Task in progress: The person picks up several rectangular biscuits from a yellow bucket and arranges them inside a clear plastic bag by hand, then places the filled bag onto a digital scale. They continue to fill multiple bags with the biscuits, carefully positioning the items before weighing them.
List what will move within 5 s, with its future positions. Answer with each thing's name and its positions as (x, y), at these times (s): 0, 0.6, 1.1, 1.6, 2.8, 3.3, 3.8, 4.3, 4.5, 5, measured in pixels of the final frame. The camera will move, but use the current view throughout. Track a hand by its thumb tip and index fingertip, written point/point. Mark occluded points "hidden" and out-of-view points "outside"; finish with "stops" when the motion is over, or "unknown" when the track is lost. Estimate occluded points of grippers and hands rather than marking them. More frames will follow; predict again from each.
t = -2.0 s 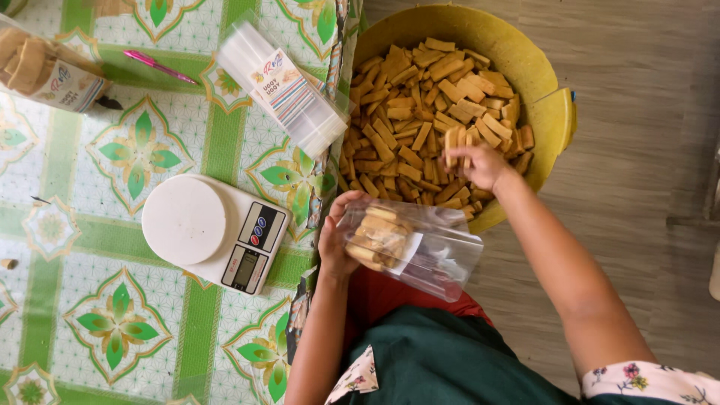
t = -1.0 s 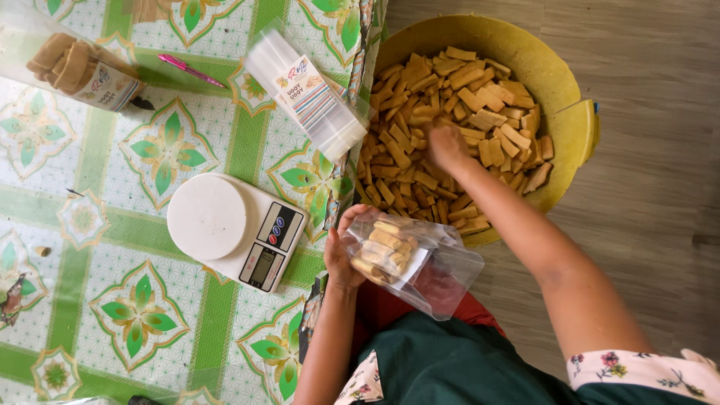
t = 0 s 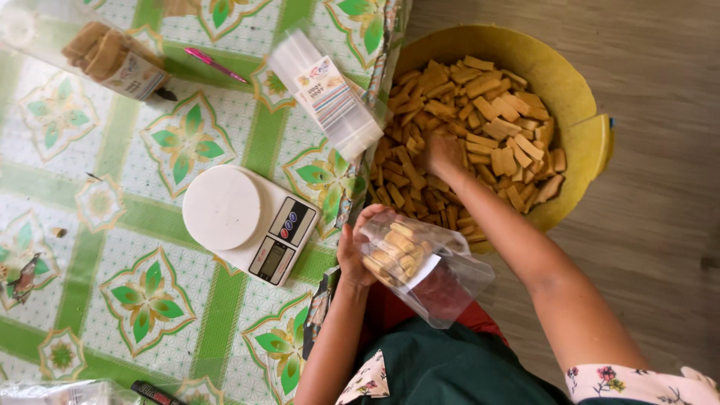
clear plastic bag of biscuits: (419, 264) (413, 269) (418, 269) (428, 237) (430, 209) (438, 206) (428, 248) (432, 242) (442, 241) (423, 219)
handful of rectangular biscuits: (419, 144) (427, 144) (445, 137) (437, 162) (445, 211) (453, 206) (436, 257) (446, 248) (450, 253) (436, 226)
left hand: (343, 226)/(379, 208) (340, 228)/(378, 209) (344, 225)/(383, 209) (353, 201)/(392, 187) (348, 197)/(371, 158) (355, 200)/(370, 161) (358, 264)/(361, 171) (351, 242)/(367, 175) (370, 252)/(385, 185) (346, 212)/(361, 166)
right hand: (415, 160)/(429, 138) (417, 163)/(430, 135) (452, 150)/(450, 136) (435, 176)/(437, 156) (468, 235)/(456, 198) (481, 206)/(475, 190) (473, 255)/(456, 240) (477, 241)/(439, 232) (461, 238)/(422, 224) (472, 256)/(451, 229)

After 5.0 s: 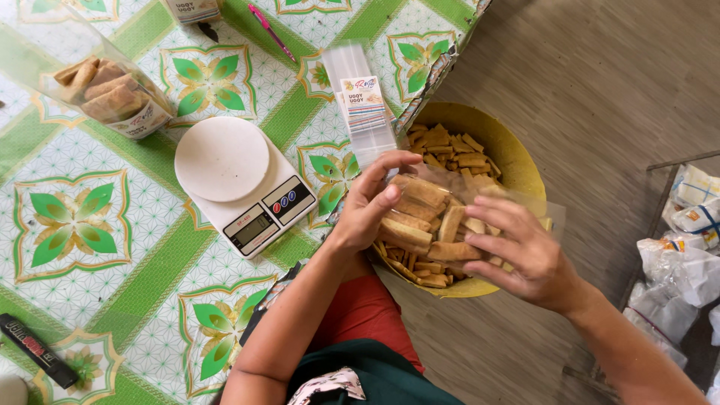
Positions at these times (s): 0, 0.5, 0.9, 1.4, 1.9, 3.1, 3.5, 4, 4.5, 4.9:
clear plastic bag of biscuits: (456, 223) (466, 234) (467, 230) (470, 232) (466, 235) (476, 234) (483, 240) (463, 224) (472, 232) (478, 245)
handful of rectangular biscuits: (459, 234) (461, 247) (463, 248) (467, 247) hidden (481, 239) (485, 248) (477, 239) (477, 240) (464, 245)
left hand: (397, 190)/(414, 162) (411, 207)/(433, 178) (407, 204)/(428, 175) (407, 208)/(430, 176) (406, 216)/(435, 180) (411, 211)/(427, 171) (421, 217)/(439, 179) (403, 200)/(418, 171) (403, 198)/(424, 171) (429, 234)/(443, 193)
right hand: (476, 268)/(477, 238) (464, 265)/(449, 233) (474, 255)/(454, 225) (470, 266)/(459, 244) (451, 269)/(434, 236) (493, 226)/(492, 214) (485, 222)/(475, 208) (491, 230)/(484, 205) (492, 228)/(491, 214) (468, 238)/(456, 220)

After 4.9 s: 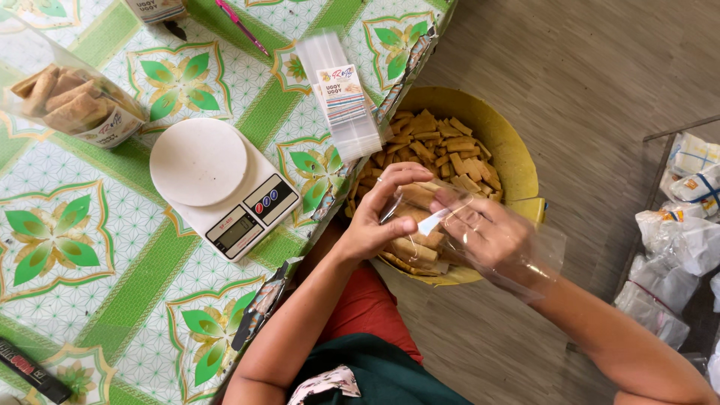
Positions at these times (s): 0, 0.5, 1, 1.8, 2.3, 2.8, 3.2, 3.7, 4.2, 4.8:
clear plastic bag of biscuits: (464, 231) (452, 221) (458, 233) (452, 241) (452, 254) (413, 257) (405, 270) (414, 259) (394, 252) (453, 212)
handful of rectangular biscuits: (450, 231) (463, 228) (450, 222) (435, 246) (418, 249) hidden hidden hidden hidden hidden
left hand: (412, 223)/(426, 179) (396, 193)/(412, 173) (402, 206)/(426, 177) (393, 209)/(421, 187) (400, 227)/(428, 209) (355, 233)/(375, 210) (354, 242)/(370, 221) (358, 221)/(377, 209) (352, 212)/(371, 199) (408, 165)/(424, 156)
right hand: (454, 223)/(440, 206) (483, 231)/(487, 214) (462, 249)/(448, 227) (466, 265)/(449, 246) (442, 269)/(443, 261) (528, 241)/(513, 231) (452, 206)/(447, 187) (435, 216)/(433, 205) (409, 224)/(409, 220) (535, 253)/(539, 228)

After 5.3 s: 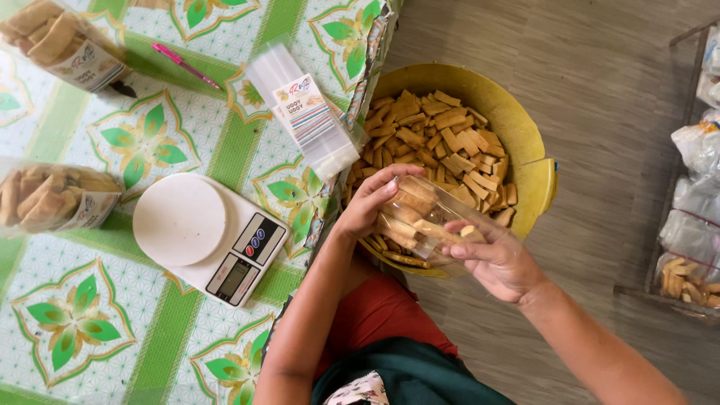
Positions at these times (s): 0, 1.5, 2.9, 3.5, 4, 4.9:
clear plastic bag of biscuits: (433, 223) (435, 225) (410, 184) (424, 226) (438, 254) (401, 218)
small bunch of biscuits: (448, 234) (462, 212) hidden hidden hidden hidden
rectangular biscuit: hidden hidden hidden (494, 248) (412, 247) hidden
left hand: (395, 185)/(418, 172) (376, 212)/(398, 168) (336, 180)/(353, 158) (368, 216)/(387, 192) (394, 247)/(414, 227) (333, 217)/(348, 200)
right hand: (459, 248)/(451, 226) (482, 230)/(452, 212) (441, 207)/(434, 194) (516, 251)/(507, 235) (442, 258)/(437, 245) (443, 186)/(448, 176)

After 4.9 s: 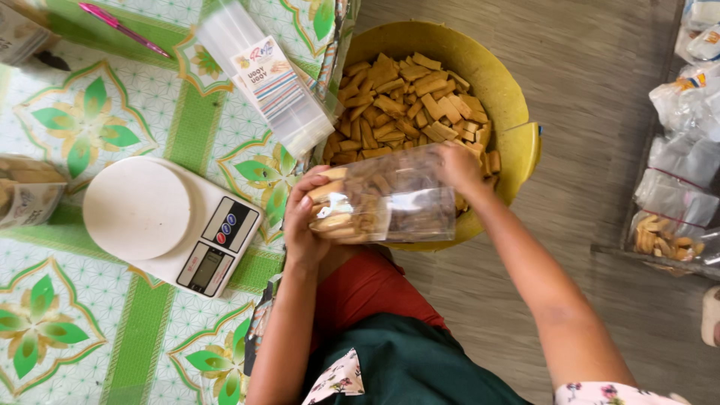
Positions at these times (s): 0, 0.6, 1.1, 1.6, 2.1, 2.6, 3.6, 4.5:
clear plastic bag of biscuits: (380, 200) (391, 202) (426, 239) (432, 251) (400, 207) (330, 207) (354, 227) (396, 231)
rectangular biscuit: hidden (504, 171) (402, 239) (388, 235) hidden hidden hidden hidden
left hand: (308, 202)/(323, 183) (326, 196)/(341, 178) (370, 217)/(401, 199) (395, 247)/(411, 215) (360, 200)/(365, 173) (294, 190)/(340, 170) (300, 195)/(347, 163) (321, 190)/(372, 171)
right hand: (423, 161)/(428, 150) (520, 172)/(525, 154) (435, 254)/(423, 240) (413, 247)/(421, 249) (441, 236)/(419, 218) (456, 186)/(449, 180) (399, 153)/(390, 147) (437, 244)/(415, 228)

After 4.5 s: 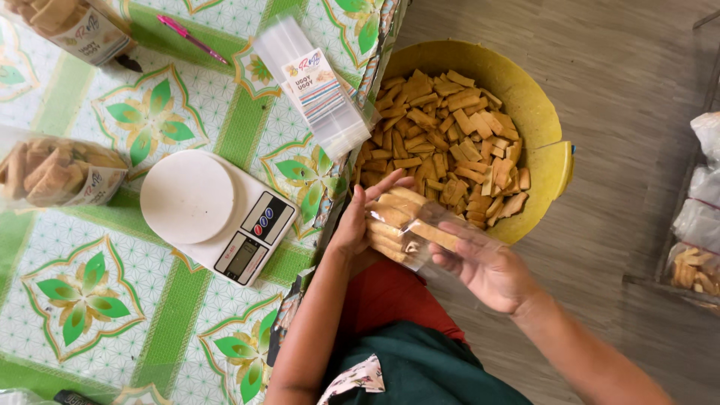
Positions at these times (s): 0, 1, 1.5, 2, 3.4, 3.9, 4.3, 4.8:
clear plastic bag of biscuits: (422, 231) (449, 261) (452, 274) (463, 259) (432, 224) (452, 237) (459, 254) (459, 261)
rectangular biscuit: (436, 235) (422, 252) (416, 254) (417, 246) hidden hidden hidden hidden
rectangular biscuit: hidden hidden hidden hidden (519, 235) (444, 247) (434, 252) (423, 253)
left hand: (354, 184)/(403, 172) (413, 254)/(433, 197) (406, 255)/(423, 196) (424, 277)/(430, 191) (389, 232)/(393, 179) (420, 246)/(420, 178) (429, 262)/(435, 189) (424, 271)/(434, 199)
right hand: (462, 246)/(441, 229) (447, 265)/(434, 266) (436, 279)/(434, 275) (431, 279)/(436, 266) (546, 232)/(534, 220) (469, 260)/(451, 241) (446, 274)/(435, 263) (447, 266)/(439, 274)

